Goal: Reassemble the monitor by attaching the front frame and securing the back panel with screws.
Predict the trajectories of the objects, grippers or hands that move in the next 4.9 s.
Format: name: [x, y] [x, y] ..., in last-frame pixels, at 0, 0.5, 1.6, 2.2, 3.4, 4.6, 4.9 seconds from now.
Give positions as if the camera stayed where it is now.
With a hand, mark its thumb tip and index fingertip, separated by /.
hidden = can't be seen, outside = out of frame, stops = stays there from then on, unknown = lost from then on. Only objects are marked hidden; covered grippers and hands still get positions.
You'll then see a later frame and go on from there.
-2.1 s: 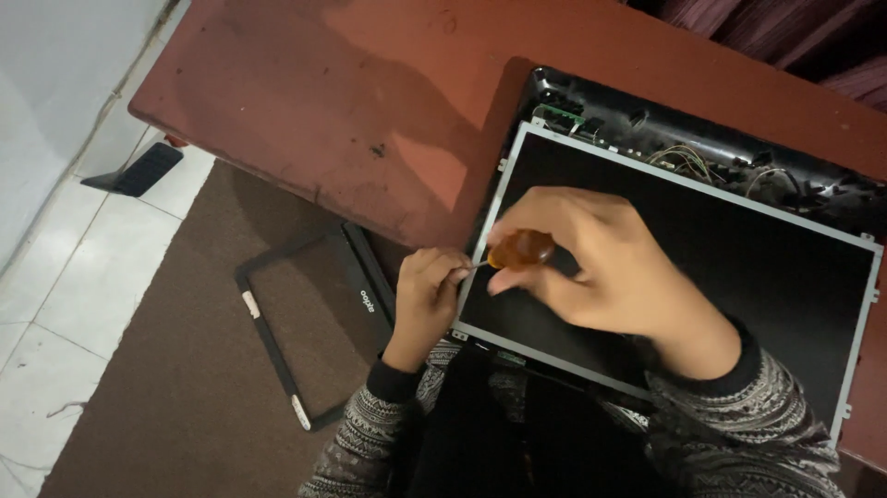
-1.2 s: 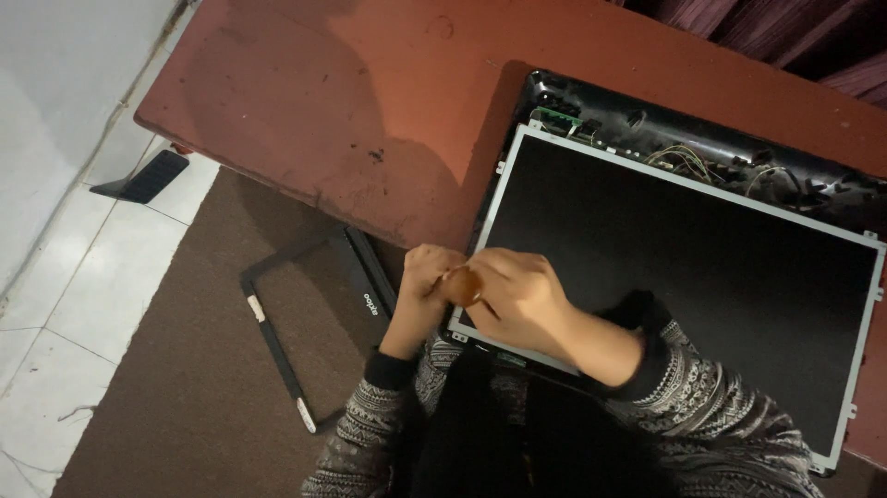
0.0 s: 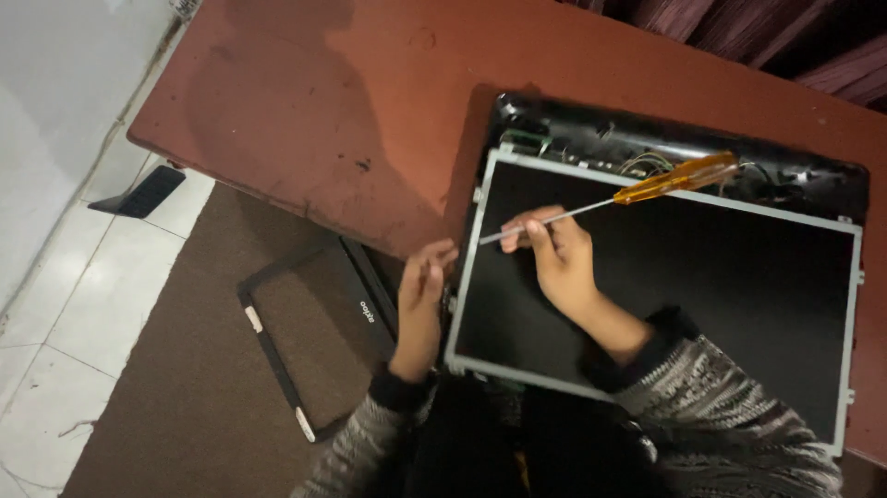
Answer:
orange-handled screwdriver: [631, 195] [621, 225] [612, 195] [607, 198] [604, 202] [512, 208] [514, 243]
left hand: [436, 264]/[443, 266] [434, 267]/[446, 270] [447, 226]/[459, 234] [453, 227]/[458, 238] [465, 235]/[461, 231] [444, 241]/[457, 227] [458, 242]/[459, 228]
right hand: [531, 220]/[521, 226] [506, 246]/[495, 254] [493, 209]/[484, 214] [492, 213]/[484, 216] [492, 214]/[486, 217] [460, 222]/[460, 223] [456, 226]/[462, 229]

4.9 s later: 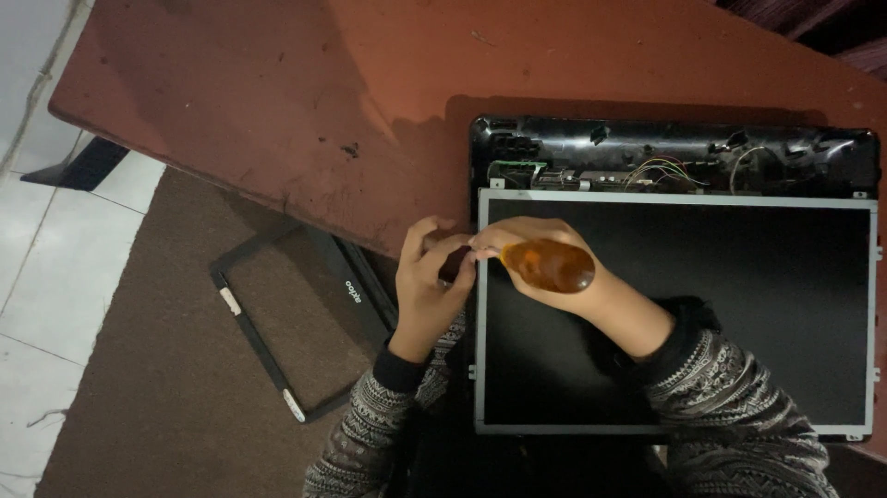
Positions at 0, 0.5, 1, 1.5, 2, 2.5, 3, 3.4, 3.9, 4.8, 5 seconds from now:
orange-handled screwdriver: [538, 263] [510, 264] [535, 232] [539, 205] [500, 211] [527, 245] [545, 237] [543, 251] [523, 219] [525, 296] [525, 288]
left hand: [468, 252]/[471, 239] [475, 247]/[468, 238] [471, 235]/[487, 240] [477, 247]/[476, 240] [487, 257]/[459, 239] [483, 254]/[469, 241] [479, 244]/[487, 242] [479, 240]/[490, 245] [478, 240]/[489, 245] [486, 251]/[483, 254] [480, 249]/[489, 251]
right hand: [472, 242]/[476, 244] [486, 263]/[474, 254] [491, 243]/[485, 249] [476, 239]/[486, 255] [506, 245]/[489, 249] [478, 253]/[488, 256] [485, 252]/[498, 257] [494, 258]/[490, 258] [485, 247]/[495, 254] [535, 277]/[506, 271] [504, 274]/[558, 226]

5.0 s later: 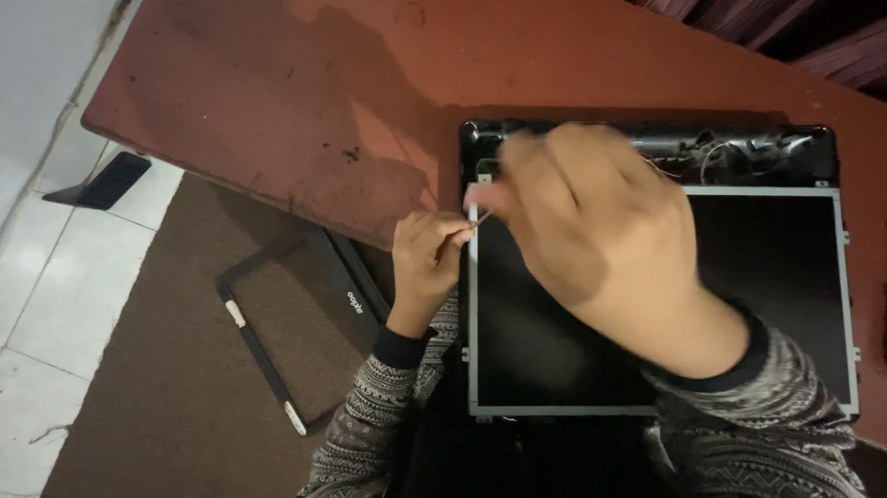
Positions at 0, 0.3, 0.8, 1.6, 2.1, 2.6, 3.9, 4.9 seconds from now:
orange-handled screwdriver: [486, 216] [502, 211] [525, 205] [503, 195] [545, 174] [657, 150] [624, 121] [522, 96]
left hand: [465, 228]/[474, 230] [463, 227]/[471, 232] [470, 232]/[474, 226] [358, 189]/[352, 183] [437, 204]/[432, 199] [454, 189]/[462, 195] [443, 186]/[461, 173] [481, 170]/[487, 169]
right hand: [467, 200]/[513, 165] [582, 232]/[469, 183] [540, 152]/[587, 181] [489, 209]/[518, 180] [474, 219]/[477, 222] [520, 160]/[511, 178] [517, 152]/[521, 169] [482, 165]/[491, 156]

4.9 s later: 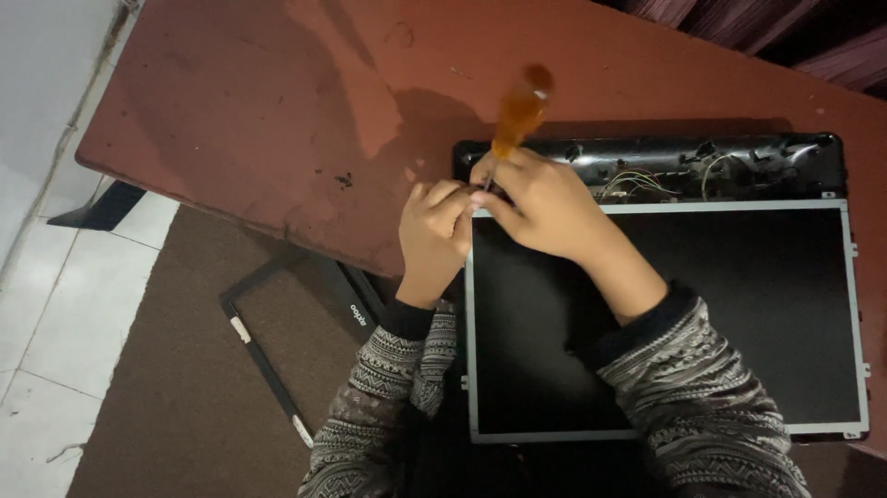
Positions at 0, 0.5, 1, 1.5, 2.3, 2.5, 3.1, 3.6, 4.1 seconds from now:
orange-handled screwdriver: [513, 125] [493, 154] [497, 153] [468, 152] [512, 154] [510, 165] [512, 180] outside [859, 300]
black LCD monitor body: [660, 290] [660, 290] [660, 290] [660, 290] [660, 290] [660, 290] [660, 290] [635, 297] [676, 251]
left hand: [474, 197]/[480, 196] [472, 195]/[486, 196] [471, 192]/[493, 200] [472, 194]/[489, 201] [479, 198]/[497, 196] [479, 198]/[499, 196] [461, 241]/[450, 195] [493, 403]/[447, 348] [449, 260]/[405, 254]
right hand: [474, 195]/[483, 184] [476, 198]/[489, 190] [484, 197]/[494, 187] [530, 192]/[520, 107] [532, 157]/[515, 54] [563, 147]/[522, 133] [545, 149]/[541, 142] outside [835, 340]/[865, 357]

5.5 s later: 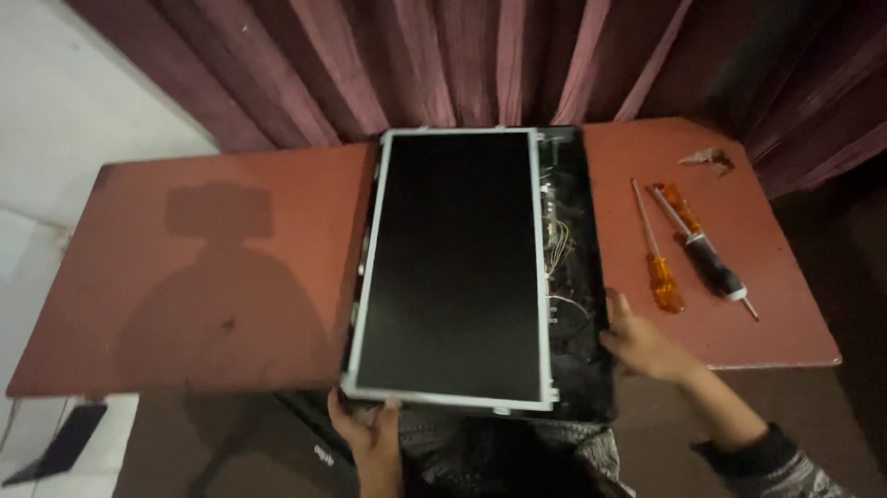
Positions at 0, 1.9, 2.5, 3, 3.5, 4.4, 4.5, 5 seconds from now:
black LCD monitor body: [478, 270] [447, 235] stops
black Axioo front frame: [298, 450] hidden [343, 193] [178, 251] [217, 168] [455, 249] [454, 251] [449, 242]
right hand: [603, 335]/[608, 283] [500, 408]/[478, 422] [520, 437]/[500, 447] [487, 445]/[455, 419] outside/[375, 456] [590, 293]/[603, 257] [590, 296]/[601, 260] [596, 289]/[623, 251]

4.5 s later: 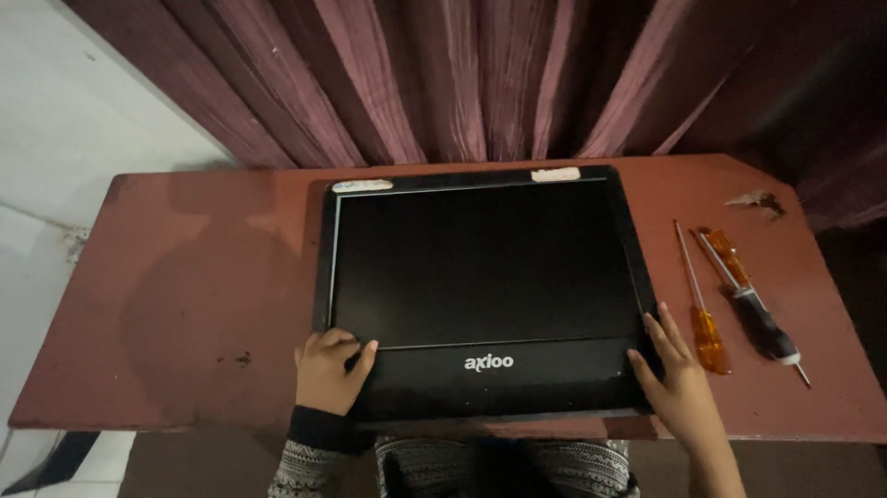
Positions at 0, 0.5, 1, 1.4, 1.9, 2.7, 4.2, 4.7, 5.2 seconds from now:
black Axioo front frame: [485, 295] [486, 289] [507, 313] [500, 311] [494, 309] [491, 294] [499, 309] [494, 320] [494, 306]
left hand: [372, 346]/[361, 354] [324, 337]/[304, 304] [337, 355]/[319, 321] [336, 353]/[322, 319] [336, 356]/[317, 323] [492, 387]/[489, 336] [382, 221]/[346, 185] [443, 171]/[418, 137] [397, 187]/[367, 152]
right hand: [631, 354]/[643, 314] [638, 347]/[666, 306] [659, 373]/[686, 337] [654, 374]/[681, 336] [648, 375]/[672, 335] [499, 385]/[506, 339] [596, 225]/[629, 184] [509, 164]/[524, 144] [559, 174]/[584, 136]

